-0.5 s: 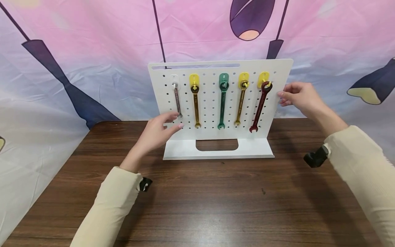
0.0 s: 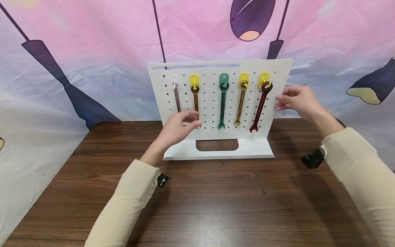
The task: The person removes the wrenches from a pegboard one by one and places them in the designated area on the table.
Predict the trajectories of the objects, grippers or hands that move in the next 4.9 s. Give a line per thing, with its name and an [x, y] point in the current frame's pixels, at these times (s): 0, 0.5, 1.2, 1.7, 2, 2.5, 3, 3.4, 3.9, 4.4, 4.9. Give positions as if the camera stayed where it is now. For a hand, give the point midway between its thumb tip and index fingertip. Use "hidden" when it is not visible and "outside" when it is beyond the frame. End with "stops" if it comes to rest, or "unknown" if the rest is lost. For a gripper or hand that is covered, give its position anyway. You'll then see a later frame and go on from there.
red wrench: [260, 107] [260, 107] [260, 107] [260, 107] [260, 107] [260, 110] [263, 113] [265, 117] [270, 115] [263, 119] [249, 134]
left hand: [196, 118] [220, 114] [241, 108] [253, 103] [257, 102] [258, 103] [260, 105] [262, 106] [266, 103] [260, 107] [246, 122]

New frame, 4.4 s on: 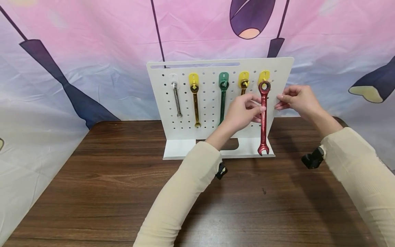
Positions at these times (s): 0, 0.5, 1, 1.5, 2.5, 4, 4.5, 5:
red wrench: [264, 118] [250, 133] [242, 146] [239, 157] [245, 177] [248, 184] [249, 190] [250, 190]
left hand: [260, 106] [246, 121] [239, 134] [234, 144] [238, 163] [241, 169] [238, 174] [240, 174]

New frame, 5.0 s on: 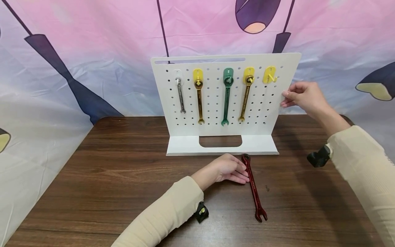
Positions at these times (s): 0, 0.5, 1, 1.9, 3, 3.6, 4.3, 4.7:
gold wrench: [246, 99] [246, 99] [246, 99] [246, 99] [246, 99] [247, 100] [249, 104] [249, 106]
left hand: [243, 172] [240, 167] [237, 149] [234, 125] [236, 102] [241, 96] [245, 97] [246, 99]

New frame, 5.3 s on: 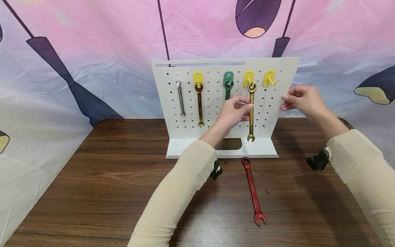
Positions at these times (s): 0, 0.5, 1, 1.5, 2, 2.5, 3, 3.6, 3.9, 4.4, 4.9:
gold wrench: [252, 112] [253, 113] [254, 114] [255, 115] [257, 113] [255, 116] [246, 127] [241, 142] [239, 150] [238, 162] [236, 169]
left hand: [248, 104] [249, 105] [250, 105] [251, 104] [252, 102] [250, 105] [242, 116] [236, 132] [234, 140] [233, 151] [232, 157]

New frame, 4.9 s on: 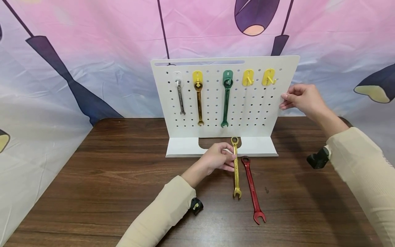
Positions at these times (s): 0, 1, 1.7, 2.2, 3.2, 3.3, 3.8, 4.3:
gold wrench: [236, 168] [233, 178] [234, 183] stops
left hand: [232, 156] [228, 167] [228, 172] [227, 173] [226, 173] [226, 171] [225, 164] [224, 158]

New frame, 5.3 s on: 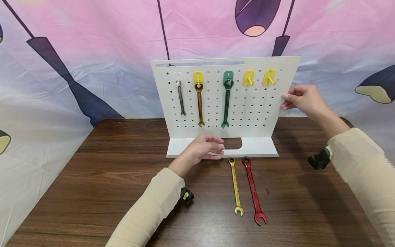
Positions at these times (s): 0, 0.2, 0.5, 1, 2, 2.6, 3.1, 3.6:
left hand: [218, 145] [217, 143] [216, 141] [213, 135] [216, 118] [216, 107] [219, 101] [222, 97]

